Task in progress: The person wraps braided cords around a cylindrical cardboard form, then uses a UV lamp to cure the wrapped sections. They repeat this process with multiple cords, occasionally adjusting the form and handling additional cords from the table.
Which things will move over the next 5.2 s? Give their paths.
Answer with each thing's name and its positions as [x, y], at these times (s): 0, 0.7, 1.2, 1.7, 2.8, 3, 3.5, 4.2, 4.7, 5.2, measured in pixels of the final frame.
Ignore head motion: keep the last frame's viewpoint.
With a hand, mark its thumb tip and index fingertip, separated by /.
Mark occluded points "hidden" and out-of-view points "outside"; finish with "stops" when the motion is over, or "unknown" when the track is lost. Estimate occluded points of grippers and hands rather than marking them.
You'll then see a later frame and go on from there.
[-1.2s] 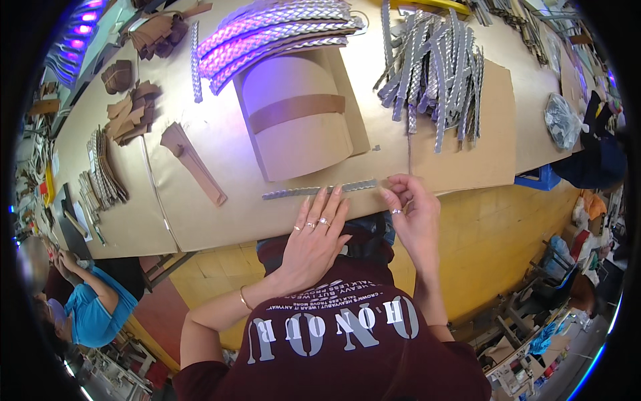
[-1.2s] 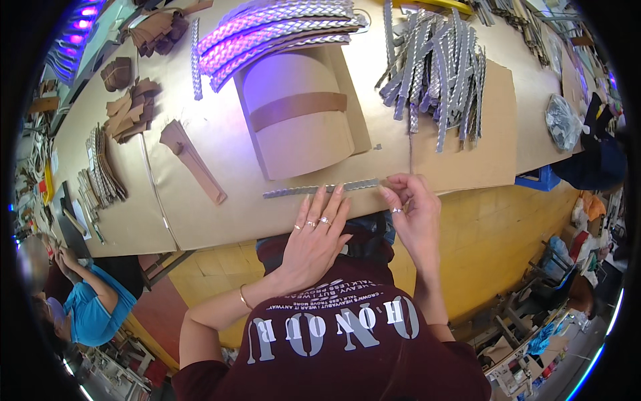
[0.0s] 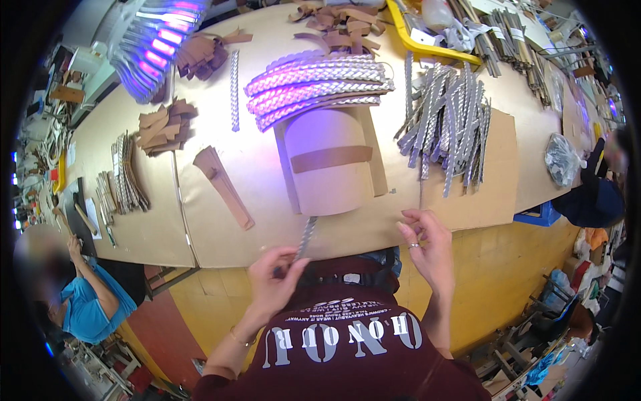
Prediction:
silver braided strip: [304, 244] [276, 184] [271, 187] stops
silver braided strip: hidden hidden hidden [464, 187] [304, 111] [319, 118] [294, 152] [283, 196] [274, 197] [288, 191]
left hand: [301, 258]/[297, 252] [276, 224]/[268, 213] [332, 247]/[332, 245] [382, 215]/[389, 178] [227, 97]/[234, 75] [249, 114]/[252, 93] [281, 119]/[298, 92] [325, 190]/[341, 172] [323, 198]/[337, 181] [321, 179]/[320, 168]
right hand: [401, 226]/[408, 213] [418, 160]/[427, 142] [433, 160]/[453, 150] [456, 180]/[461, 168] [363, 163]/[364, 119] [376, 153]/[381, 115] [363, 224]/[364, 183] [360, 185]/[358, 171] [355, 192]/[359, 182] [337, 184]/[342, 172]

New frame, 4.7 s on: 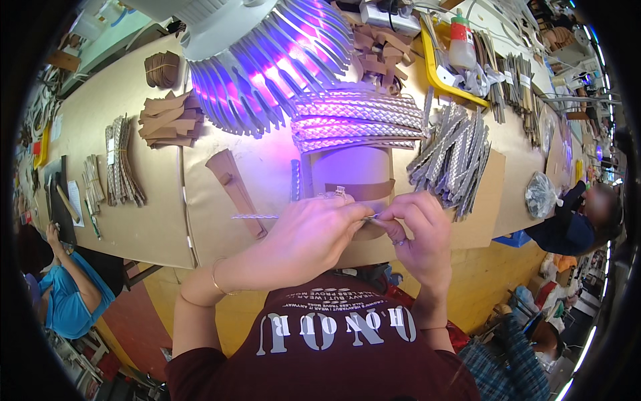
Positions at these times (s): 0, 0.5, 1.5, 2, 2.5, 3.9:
silver braided strip: [306, 218] [320, 213] [359, 273] [344, 250] [341, 251] [344, 244]
left hand: [355, 224]/[367, 210] [355, 207]/[354, 197] [372, 275]/[368, 266] [363, 276]/[367, 252] [355, 275]/[358, 248] [362, 271]/[372, 243]
right hand: [379, 220]/[387, 214] [365, 212]/[374, 203] [400, 266]/[405, 265] [392, 247]/[397, 245] [389, 255]/[390, 250] [393, 243]/[404, 239]

